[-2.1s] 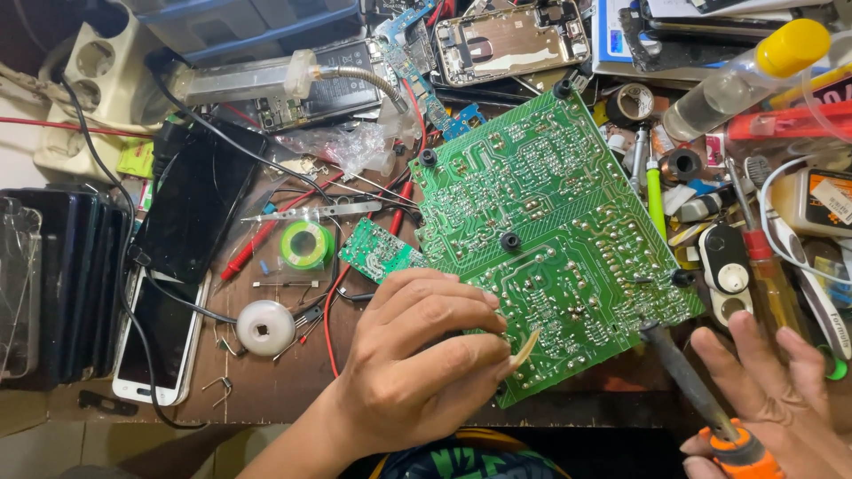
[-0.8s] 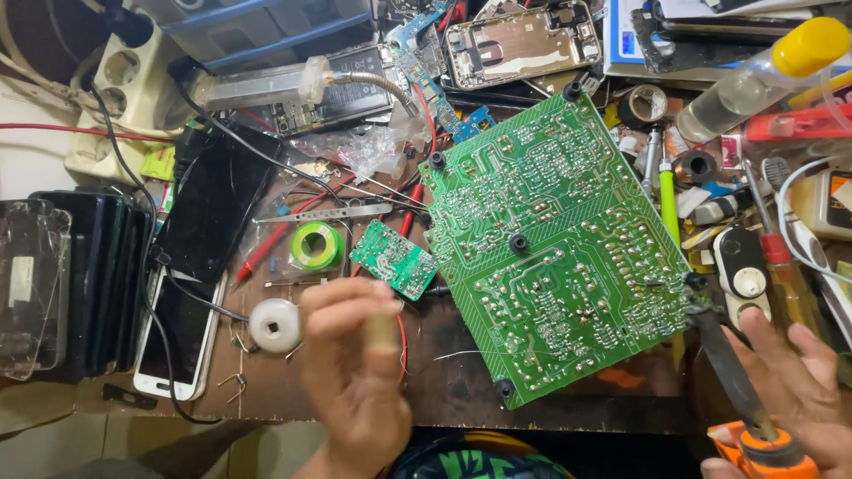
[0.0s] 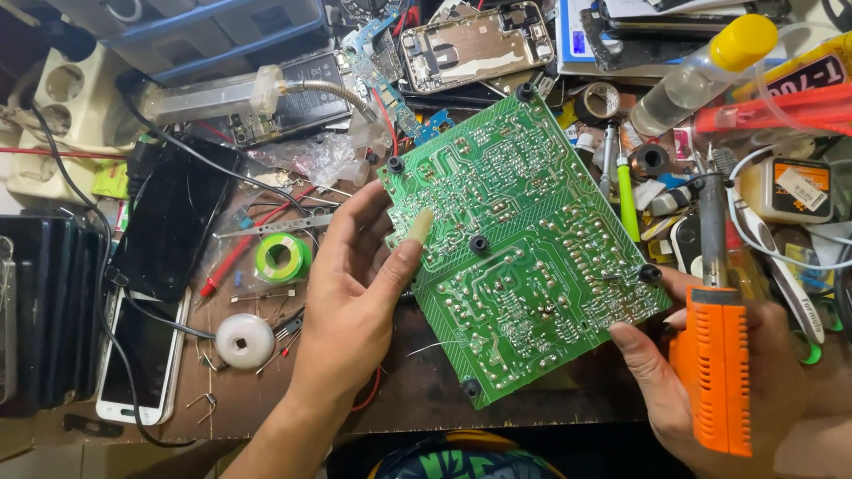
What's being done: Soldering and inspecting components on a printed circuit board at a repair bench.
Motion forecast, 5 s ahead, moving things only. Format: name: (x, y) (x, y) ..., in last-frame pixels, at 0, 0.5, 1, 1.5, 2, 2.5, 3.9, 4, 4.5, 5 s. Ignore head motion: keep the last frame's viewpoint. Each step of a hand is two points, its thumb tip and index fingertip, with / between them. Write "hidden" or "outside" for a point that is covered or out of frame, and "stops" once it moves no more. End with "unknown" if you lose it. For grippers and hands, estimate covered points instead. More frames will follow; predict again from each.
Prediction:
large green circuit board: (520, 247) (526, 237) (527, 225) stops
orange soldering gun: (716, 326) (727, 267) (706, 252) (698, 408) (687, 397) (681, 396) (678, 402) (680, 405) (683, 402) (675, 400)
left hand: (413, 244)/(383, 187) (409, 292)/(366, 245) (415, 309)/(365, 252) (444, 247)/(398, 171) (445, 232)/(418, 182) (440, 230)/(425, 192) stops
right hand: (616, 323)/(676, 282) (650, 265)/(704, 259) (652, 241)/(714, 244) (673, 445)/(660, 327) (665, 432)/(648, 352) (660, 419)/(647, 352) (657, 427)/(651, 326) (653, 428)/(653, 329) (663, 430)/(652, 328) (655, 412)/(651, 322)

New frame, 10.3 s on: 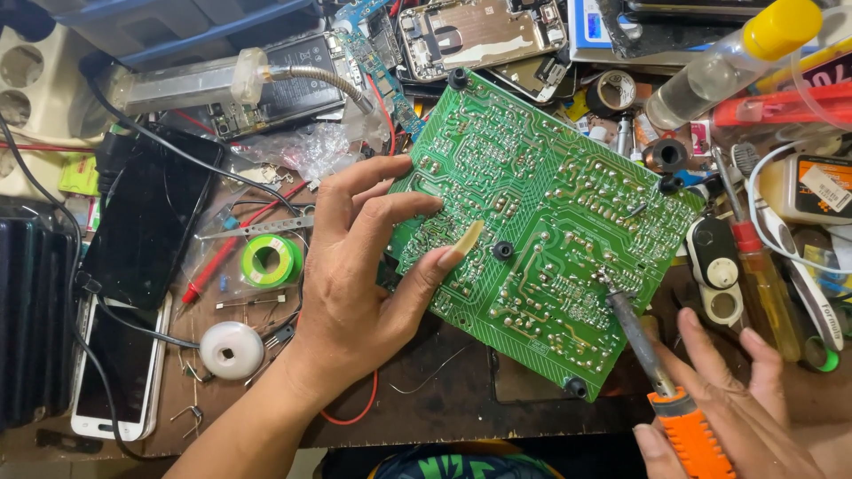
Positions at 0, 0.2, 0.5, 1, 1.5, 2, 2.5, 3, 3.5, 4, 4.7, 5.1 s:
large green circuit board: (538, 233) (536, 232) (538, 236) (538, 237) (538, 239) (596, 238) (578, 348) (547, 380) (513, 380) (488, 377) (556, 362) (567, 291)
orange soldering gun: (682, 419) (684, 419) (686, 419) (742, 418) (775, 276) outside outside (807, 423) (809, 455) (818, 454) outside outside
left hand: (451, 246)/(435, 207) (450, 247)/(436, 206) (452, 247)/(436, 210) (449, 248)/(429, 199) (435, 223)/(407, 157) (459, 302)/(413, 194) (411, 464)/(415, 347) (421, 414)/(404, 392) (407, 432)/(357, 359) (333, 384)/(271, 325) (414, 431)/(365, 304) (420, 331)/(378, 220)
right hand: (648, 426)/(647, 341) (651, 431)/(647, 355) (652, 426)/(649, 371) (710, 399)/(729, 320) (666, 287)/(721, 281) (732, 299)/(806, 316) (744, 380)/(807, 367) (750, 432)/(738, 390) (736, 466)/(736, 423) (640, 420)/(718, 378) (719, 441)/(802, 375) (719, 329)/(821, 339)

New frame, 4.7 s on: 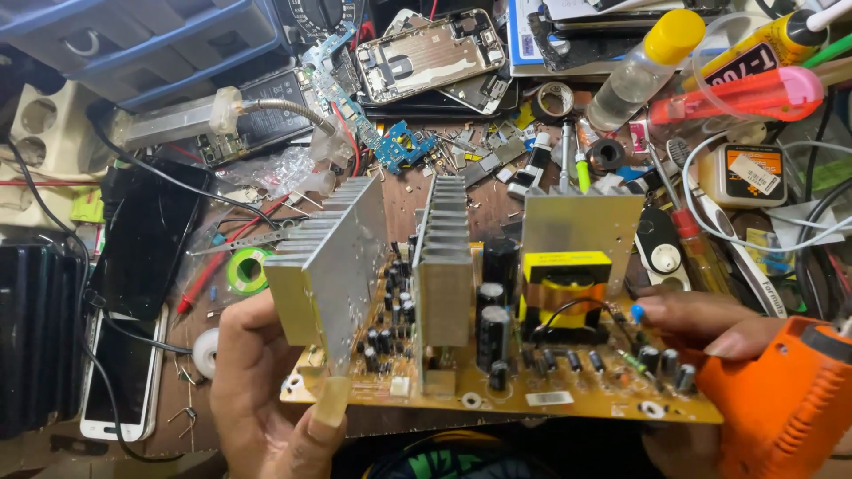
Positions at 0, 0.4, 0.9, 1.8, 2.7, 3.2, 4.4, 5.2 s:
large green circuit board: (486, 339) (496, 276) (491, 254) (488, 237) (489, 236) (489, 236) (488, 238) (478, 243)
orange soldering gun: (793, 389) (789, 362) (724, 269) (716, 370) (745, 335) (720, 319) (724, 322) (758, 310)
left hand: (337, 389)/(312, 294) (357, 314)/(321, 222) (401, 231)/(365, 177) (393, 213)/(376, 156) (392, 209)/(377, 156) (391, 209)/(380, 155) (390, 210)/(377, 158) (383, 217)/(372, 165)
right hand: (658, 411)/(714, 341) (649, 306)/(733, 308) (618, 259)/(664, 261) (698, 380)/(674, 394) (702, 346)/(702, 350) (691, 340)/(671, 336) (693, 339)/(671, 333) (706, 324)/(671, 305)

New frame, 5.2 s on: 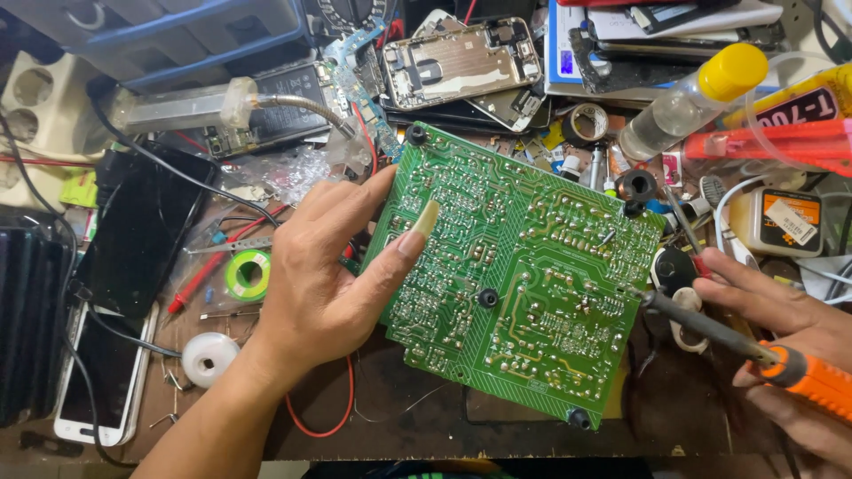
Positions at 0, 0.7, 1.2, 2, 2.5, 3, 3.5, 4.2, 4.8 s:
large green circuit board: (514, 275) (515, 294) (501, 221) (494, 219) (486, 224) (494, 220) stops
orange soldering gun: (799, 373) (730, 298) (690, 361) (657, 385) (649, 430) (613, 444) (636, 439) (625, 435) (621, 433)
left hand: (414, 237)/(404, 176) (341, 235)/(379, 188) outside/(469, 74) (472, 86)/(463, 103) (418, 157)/(391, 88) (434, 163)/(381, 83) (414, 166)/(375, 95) (401, 153)/(368, 102) (402, 154)/(368, 102)
right hand: (741, 381)/(699, 352) (660, 281)/(675, 291) (623, 358)/(635, 356) (607, 378)/(638, 323) (614, 458)/(614, 402) (577, 471)/(593, 457) (609, 460)/(610, 454) (598, 457)/(607, 450) (596, 454)/(597, 436)

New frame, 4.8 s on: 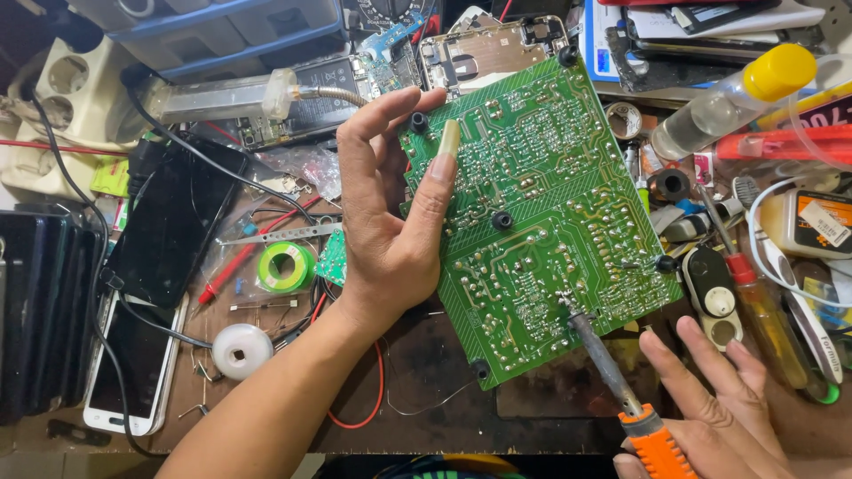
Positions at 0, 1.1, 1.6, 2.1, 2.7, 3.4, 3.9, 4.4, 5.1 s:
right hand: (625, 455)/(623, 438) (623, 456)/(641, 460) (622, 449)/(642, 458) (622, 453)/(638, 455) (615, 450)/(624, 441) (620, 447)/(628, 433) (622, 447)/(630, 436) (624, 446)/(628, 432) (626, 447)/(616, 429)

